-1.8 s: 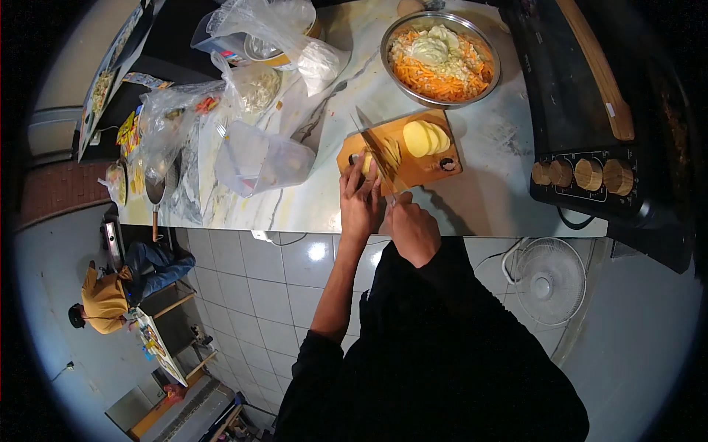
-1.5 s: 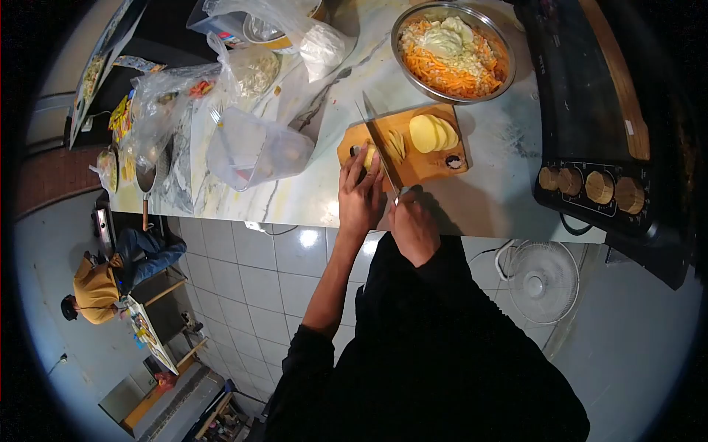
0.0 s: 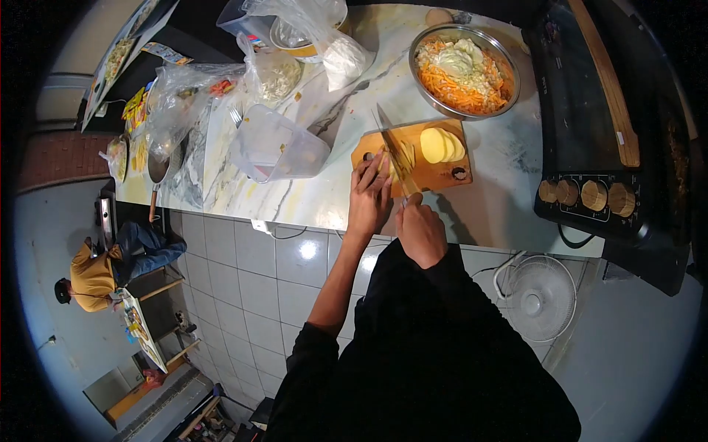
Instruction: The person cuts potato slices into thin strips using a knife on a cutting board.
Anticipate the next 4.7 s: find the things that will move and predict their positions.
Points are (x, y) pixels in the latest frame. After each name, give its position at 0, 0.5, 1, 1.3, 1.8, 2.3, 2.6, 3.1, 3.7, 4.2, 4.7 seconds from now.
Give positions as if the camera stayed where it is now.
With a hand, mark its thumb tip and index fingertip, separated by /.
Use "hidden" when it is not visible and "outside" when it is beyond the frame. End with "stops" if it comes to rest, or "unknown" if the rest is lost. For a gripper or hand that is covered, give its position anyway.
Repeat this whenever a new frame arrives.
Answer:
kitchen knife: (396, 167) (393, 165) (391, 163) (396, 169) (403, 165) (411, 171) (411, 172) (415, 175) (415, 172) (439, 167) (441, 169)
left hand: (388, 181)/(389, 159) (387, 181)/(389, 159) (387, 182)/(388, 161) (388, 182)/(387, 160) (387, 180)/(384, 156) (385, 176)/(380, 153) (389, 162)/(380, 144) (394, 164)/(398, 153) (388, 165)/(389, 159) (401, 158)/(394, 146) (395, 164)/(386, 149)
right hand: (401, 209)/(414, 208) (398, 213)/(412, 211) (396, 200)/(409, 201) (406, 205)/(419, 204) (409, 200)/(420, 201) (429, 180)/(420, 207) (433, 180)/(425, 210) (439, 181)/(429, 213) (435, 180)/(426, 210) (450, 180)/(443, 202) (449, 189)/(446, 208)

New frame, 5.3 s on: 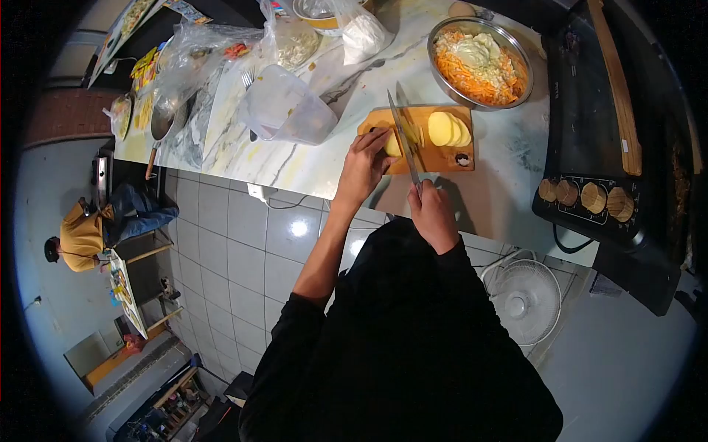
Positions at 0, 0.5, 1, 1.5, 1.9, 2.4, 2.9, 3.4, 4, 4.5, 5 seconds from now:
kitchen knife: (409, 159) (413, 154) (403, 150) (401, 153) (398, 149) (405, 149) (413, 136) (404, 154) (400, 152) stops
right hand: (409, 189)/(418, 194) (412, 183)/(421, 186) (403, 184)/(414, 188) (402, 183)/(415, 190) (401, 180)/(413, 188) (404, 174)/(419, 178) (417, 162)/(421, 166) (409, 184)/(420, 187) (404, 184)/(415, 186) (397, 184)/(409, 186) (399, 179)/(413, 183)

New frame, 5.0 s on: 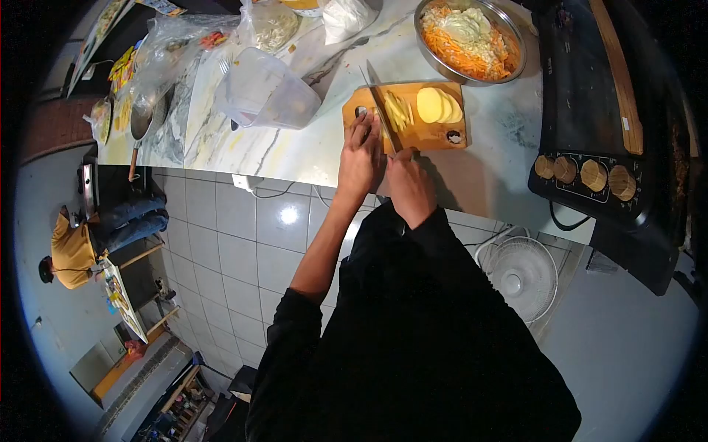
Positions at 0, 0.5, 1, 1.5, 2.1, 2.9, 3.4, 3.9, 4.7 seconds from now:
kitchen knife: (389, 128) (390, 130) (396, 117) (407, 115) (401, 129) (383, 134) (381, 130) (386, 129) (397, 133)
right hand: (389, 160)/(403, 163) (394, 169)/(409, 170) (402, 149)/(406, 130) (410, 147)/(416, 142) (405, 157)/(414, 159) (385, 169)/(397, 169) (384, 162)/(397, 168) (393, 160)/(406, 166) (403, 167)/(414, 172)

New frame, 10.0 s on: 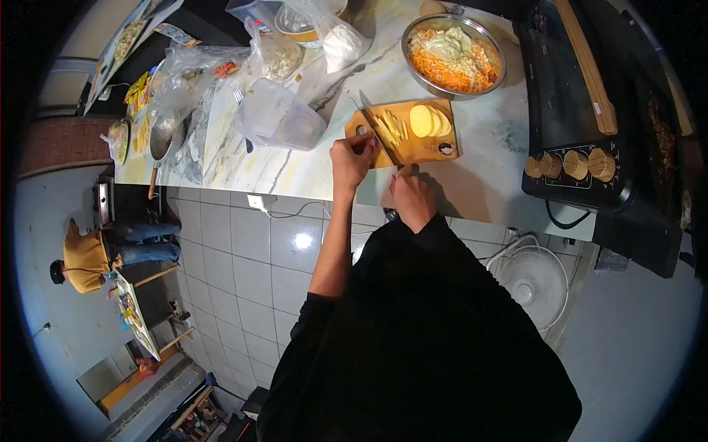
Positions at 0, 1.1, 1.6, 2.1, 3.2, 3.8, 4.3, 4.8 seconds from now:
kitchen knife: (383, 146) (470, 123) (463, 128) (451, 131) (407, 151) (405, 146) (401, 147) (398, 147)
stack of round potato slices: (421, 120) (421, 120) (423, 123) (361, 140) (379, 143) stops
left hand: (372, 141)/(367, 134) (421, 141)/(408, 113) (427, 140)/(418, 105) (385, 149)/(351, 128) (388, 156)/(372, 129) (394, 155)/(373, 132) (384, 155)/(378, 134) (388, 155)/(382, 137)
right hand: (393, 179)/(406, 181) (478, 158)/(489, 163) (474, 159)/(486, 165) (465, 162)/(475, 164) (421, 177)/(433, 177) (420, 174)/(429, 172) (417, 174)/(429, 173) (412, 174)/(422, 170)

